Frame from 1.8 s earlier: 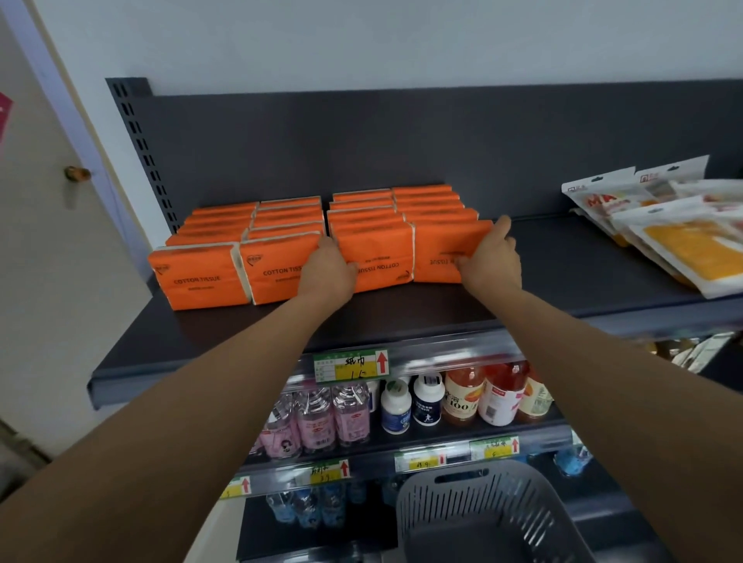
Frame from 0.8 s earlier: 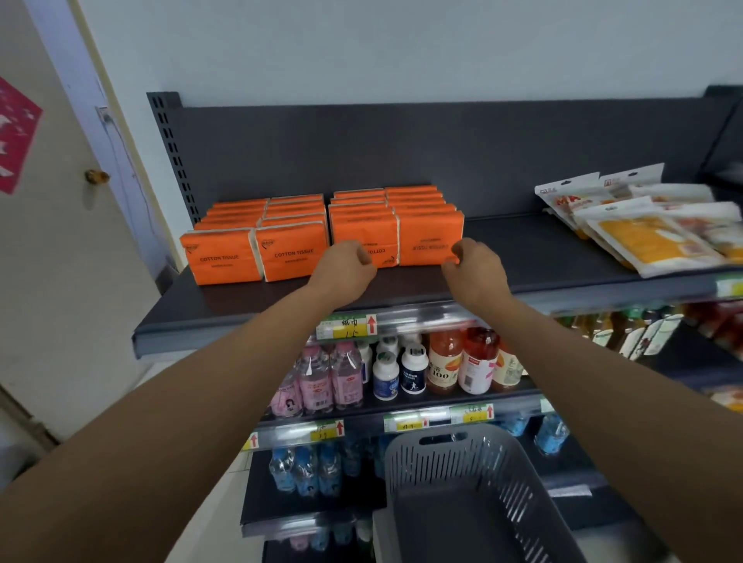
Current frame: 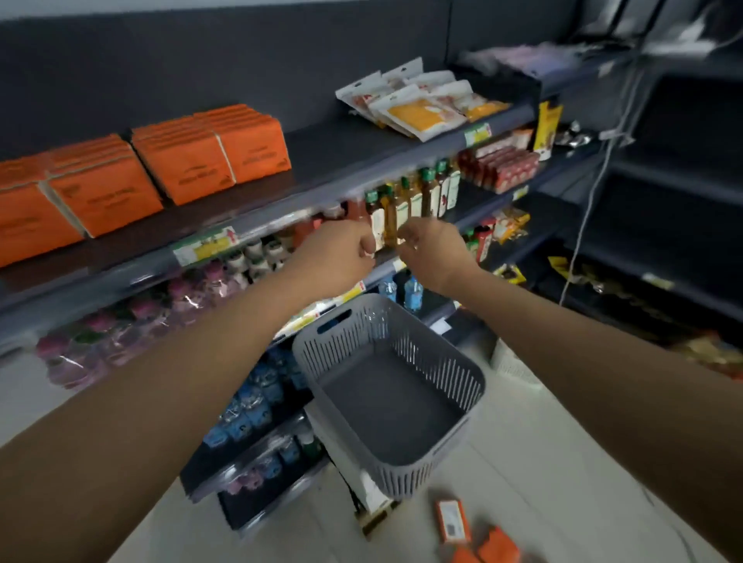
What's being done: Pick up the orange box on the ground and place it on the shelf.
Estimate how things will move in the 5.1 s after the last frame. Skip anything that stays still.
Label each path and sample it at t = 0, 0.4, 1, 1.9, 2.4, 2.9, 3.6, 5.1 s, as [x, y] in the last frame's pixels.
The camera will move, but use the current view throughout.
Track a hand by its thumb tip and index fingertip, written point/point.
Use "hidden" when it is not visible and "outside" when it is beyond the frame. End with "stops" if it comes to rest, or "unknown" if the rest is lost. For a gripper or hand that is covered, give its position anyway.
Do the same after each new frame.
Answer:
orange tissue pack: hidden outside outside outside outside outside [486, 556] [135, 204]
orange tissue pack: hidden outside outside outside outside outside outside [199, 184]
left hand: [369, 256]/[374, 251] [498, 394]/[502, 391] outside outside outside/[469, 549] outside/[461, 546] [472, 556]/[475, 535] [104, 227]/[78, 187]
right hand: [404, 242]/[401, 235] [543, 394]/[537, 385] outside outside outside outside outside [254, 177]/[253, 144]

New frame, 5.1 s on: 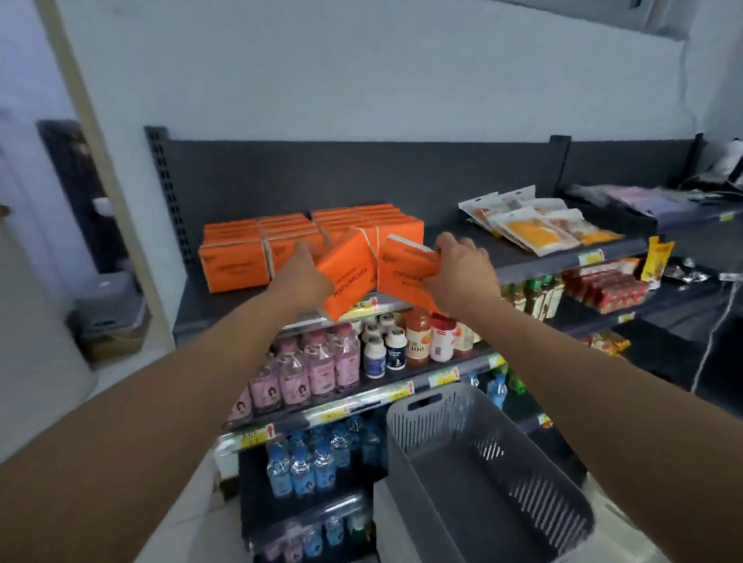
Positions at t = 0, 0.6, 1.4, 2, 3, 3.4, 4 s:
orange tissue pack: [345, 274] [252, 261] [232, 270] [236, 267] hidden hidden hidden
orange tissue pack: [410, 273] [327, 248] [293, 263] [296, 262] hidden hidden hidden
left hand: [324, 285]/[313, 256] [221, 269]/[223, 249] [206, 273]/[212, 250] [222, 282]/[204, 250] [540, 375]/[547, 368] outside outside
right hand: [438, 273]/[440, 249] [343, 246]/[341, 223] [309, 257]/[306, 236] [318, 259]/[321, 231] [576, 382]/[578, 379] outside outside

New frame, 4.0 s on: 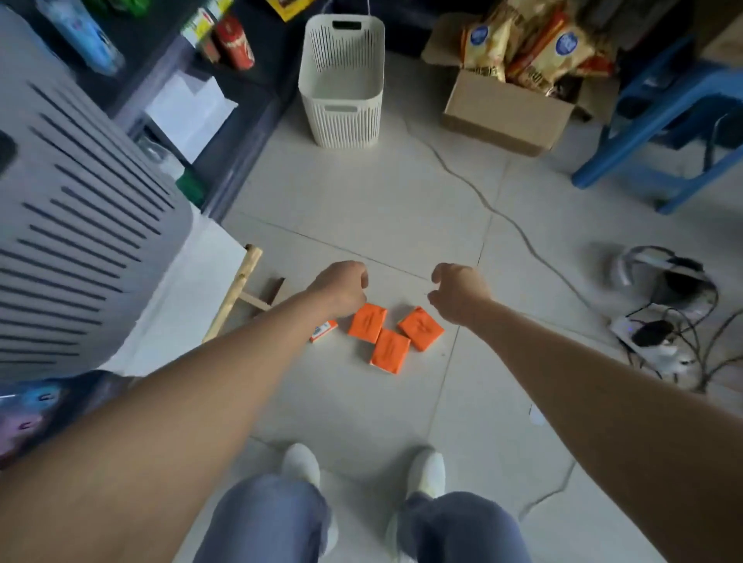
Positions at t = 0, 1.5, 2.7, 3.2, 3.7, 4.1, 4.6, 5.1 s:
left hand: [355, 295]/[362, 287] [359, 310]/[360, 296] unknown
right hand: [440, 292]/[434, 283] [417, 320]/[417, 302] unknown

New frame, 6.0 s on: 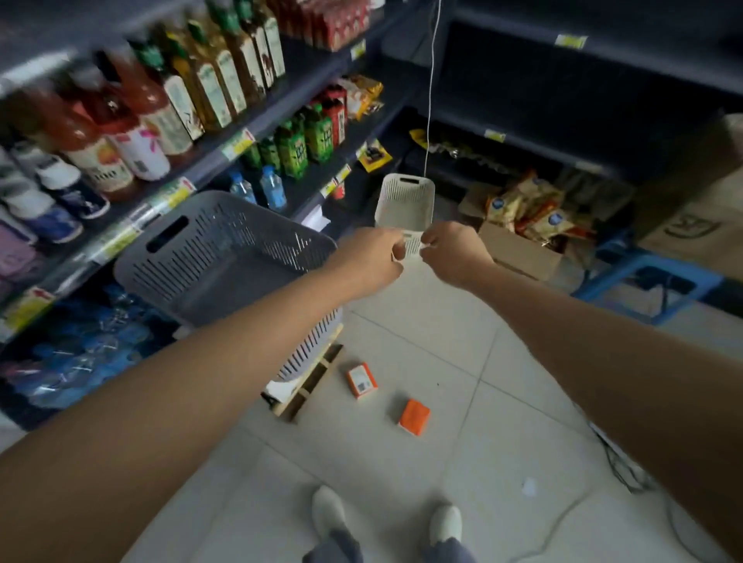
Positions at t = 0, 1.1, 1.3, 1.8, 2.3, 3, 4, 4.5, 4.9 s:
orange tissue pack with white label: [361, 380] [361, 380] [361, 380] [361, 378] [372, 369] [411, 288] hidden outside outside
orange tissue pack: [414, 417] [414, 417] [406, 421] [402, 413] [402, 399] [469, 298] outside outside outside
left hand: [397, 260]/[401, 254] [365, 401]/[364, 396] [363, 397]/[362, 383] [366, 398]/[366, 376] [370, 372]/[375, 352] [417, 283]/[397, 266] unknown
right hand: [428, 247]/[421, 238] [417, 416]/[418, 409] [413, 420]/[417, 401] [406, 423]/[416, 400] [413, 391]/[419, 383] [468, 282]/[477, 272] outside outside outside

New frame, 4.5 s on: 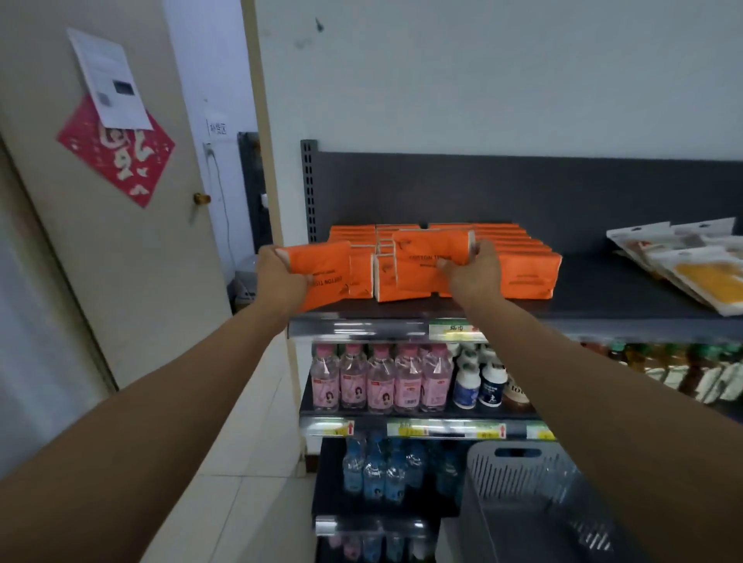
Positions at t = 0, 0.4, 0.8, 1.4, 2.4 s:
orange tissue pack with white label: [316, 274] [323, 282] [334, 282] [352, 282] [359, 280]
orange tissue pack: [432, 260] [397, 277] [400, 280] [416, 284] [418, 281]
left hand: [308, 278]/[289, 255] [312, 284]/[294, 264] [324, 283]/[311, 269] [342, 284]/[327, 265] [353, 258]/[335, 232]
right hand: [436, 259]/[459, 251] [401, 272]/[418, 258] [402, 275]/[422, 259] [423, 280]/[441, 277] [438, 262]/[450, 253]

